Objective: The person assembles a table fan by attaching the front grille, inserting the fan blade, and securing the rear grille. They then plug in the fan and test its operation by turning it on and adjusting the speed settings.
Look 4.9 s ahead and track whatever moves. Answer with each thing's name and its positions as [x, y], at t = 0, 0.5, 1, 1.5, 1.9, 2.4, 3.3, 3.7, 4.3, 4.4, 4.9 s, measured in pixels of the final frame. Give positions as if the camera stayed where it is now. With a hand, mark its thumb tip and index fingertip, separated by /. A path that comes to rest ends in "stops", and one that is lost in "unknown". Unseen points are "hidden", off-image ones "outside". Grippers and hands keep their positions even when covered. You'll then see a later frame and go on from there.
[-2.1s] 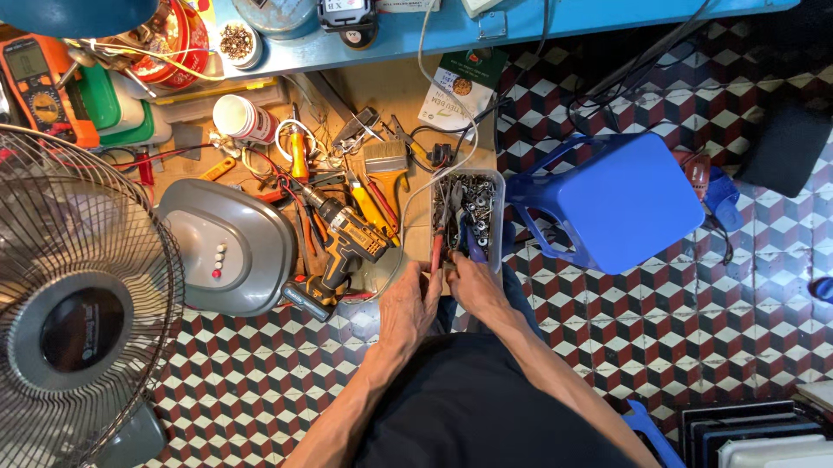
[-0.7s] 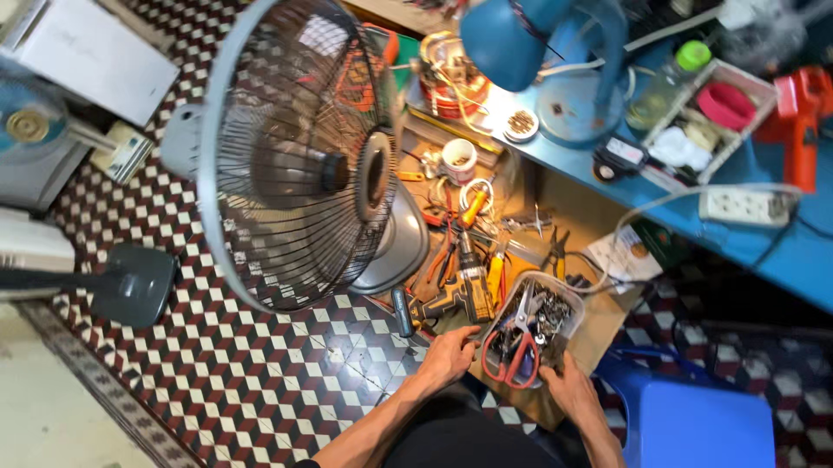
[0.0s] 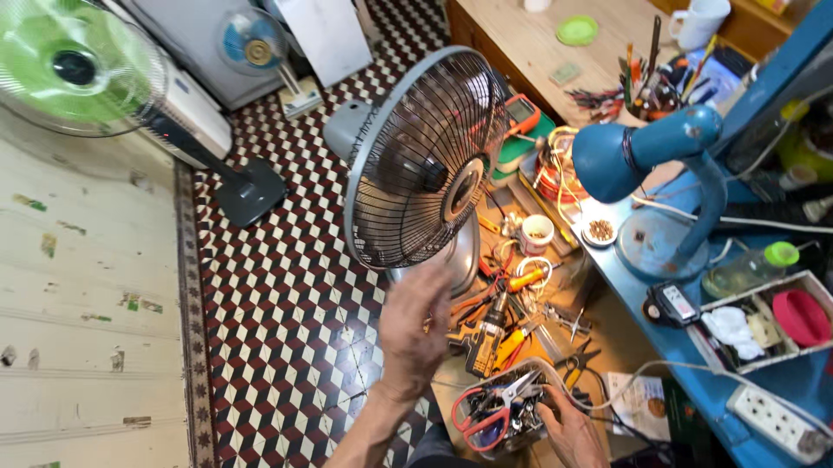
grey table fan: [419, 179] [418, 174] [422, 172] [414, 173] [407, 176] [409, 173] [406, 179] [410, 172] [390, 177] [385, 176] [364, 174]
left hand: [446, 295]/[443, 274] [405, 226]/[343, 190] [375, 233]/[352, 205] [381, 233]/[363, 204] [381, 234]/[365, 207] [362, 241]/[343, 215] [321, 249]/[317, 226] [318, 255]/[316, 231] [294, 231]/[300, 212] [287, 228]/[294, 209] [278, 214]/[276, 188]
right hand: [539, 404]/[546, 382] [516, 362]/[518, 340] [503, 308]/[508, 285] [412, 109]/[418, 73] [400, 129]/[402, 96] [478, 307]/[488, 271] [425, 307]/[427, 289] [401, 280]/[403, 267] [401, 272]/[404, 265] [400, 272]/[404, 267] [400, 279]/[410, 280]

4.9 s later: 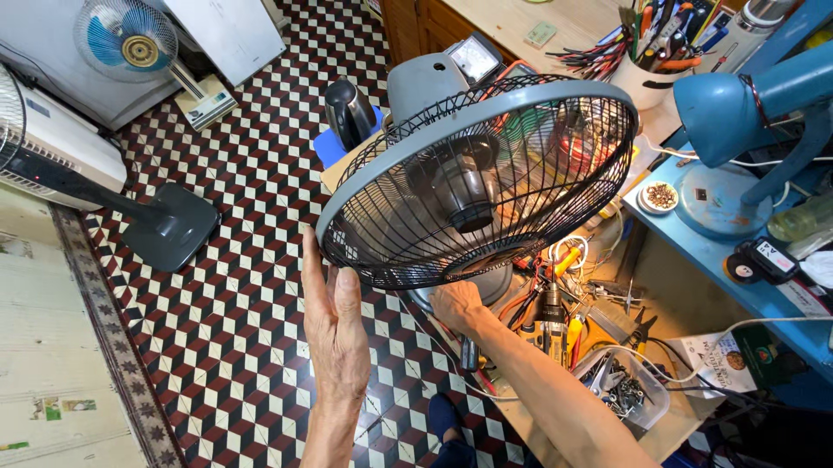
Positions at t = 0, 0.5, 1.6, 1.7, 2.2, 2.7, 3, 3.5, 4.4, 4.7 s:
grey table fan: [466, 189] [464, 188] [498, 227] stops
grey-white power cord: [690, 376] [690, 376] [734, 375] [739, 370] [755, 381] [799, 413] [793, 384] outside outside outside
left hand: [347, 271]/[308, 230] [347, 261]/[304, 222] [578, 374]/[583, 364] [601, 372]/[609, 369] [714, 395]/[710, 406] outside [758, 410]/[761, 405] [826, 333]/[818, 327] [813, 330]/[805, 325] [822, 331]/[816, 328]
right hand: [428, 295]/[437, 293] [427, 298]/[442, 307] [800, 436]/[776, 427] outside/[817, 434] outside outside outside outside outside outside

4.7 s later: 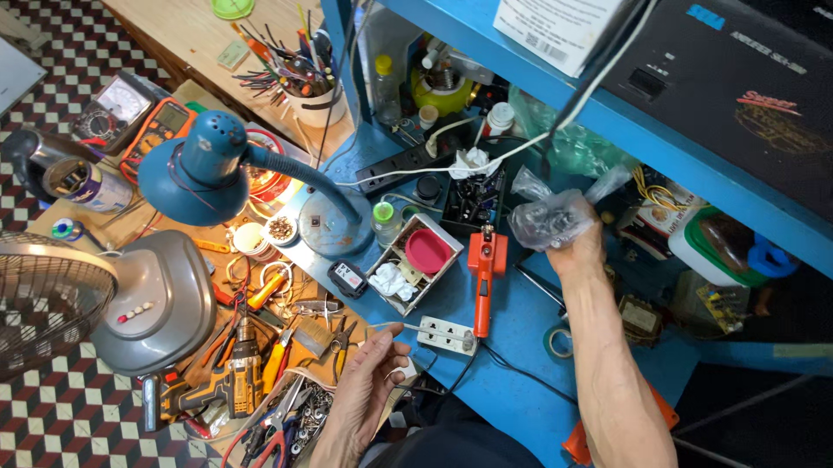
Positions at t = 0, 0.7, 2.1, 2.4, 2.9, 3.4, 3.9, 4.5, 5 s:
red-handled scissors and blue-handled pliers: [269, 429] [269, 429] [269, 429] [269, 429] [274, 430] [281, 430] [283, 456] outside [278, 459]
clear plastic bag of small parts: [553, 218] [531, 196] [441, 211] hidden hidden hidden hidden hidden hidden
small purple screwdriver: hidden hidden hidden hidden hidden hidden hidden [308, 431] [259, 395]
grey-white power cord: [388, 325] [395, 325] [359, 364] stops
left hand: [384, 337]/[401, 328] [407, 331]/[423, 323] [277, 422]/[304, 406] outside outside outside [228, 442]/[238, 432] [311, 440]/[299, 428] [256, 401]/[261, 396]
right hand: [575, 194]/[566, 197] [559, 177]/[547, 177] [424, 302]/[438, 278] [295, 445]/[312, 426] [278, 411]/[312, 410] [286, 403]/[306, 407] [299, 420]/[324, 413] outside [294, 427]/[304, 415]

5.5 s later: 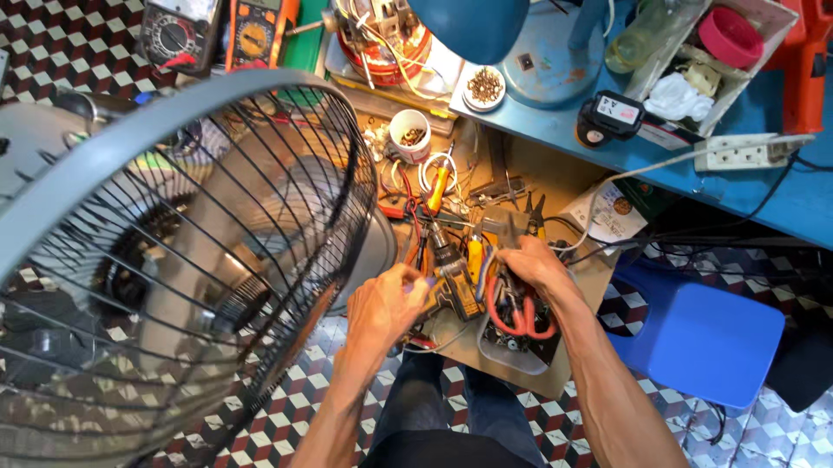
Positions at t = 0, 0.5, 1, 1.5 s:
red-handled scissors and blue-handled pliers: [514, 283] [502, 237] [489, 245] [489, 245]
small purple screwdriver: [424, 282] [473, 223] hidden hidden
left hand: [424, 275]/[416, 272] [459, 268]/[463, 252] [334, 354]/[334, 353] [331, 369]/[324, 357]
right hand: [499, 251]/[502, 255] [499, 212]/[518, 195] [428, 299]/[437, 275] [425, 281]/[428, 272]

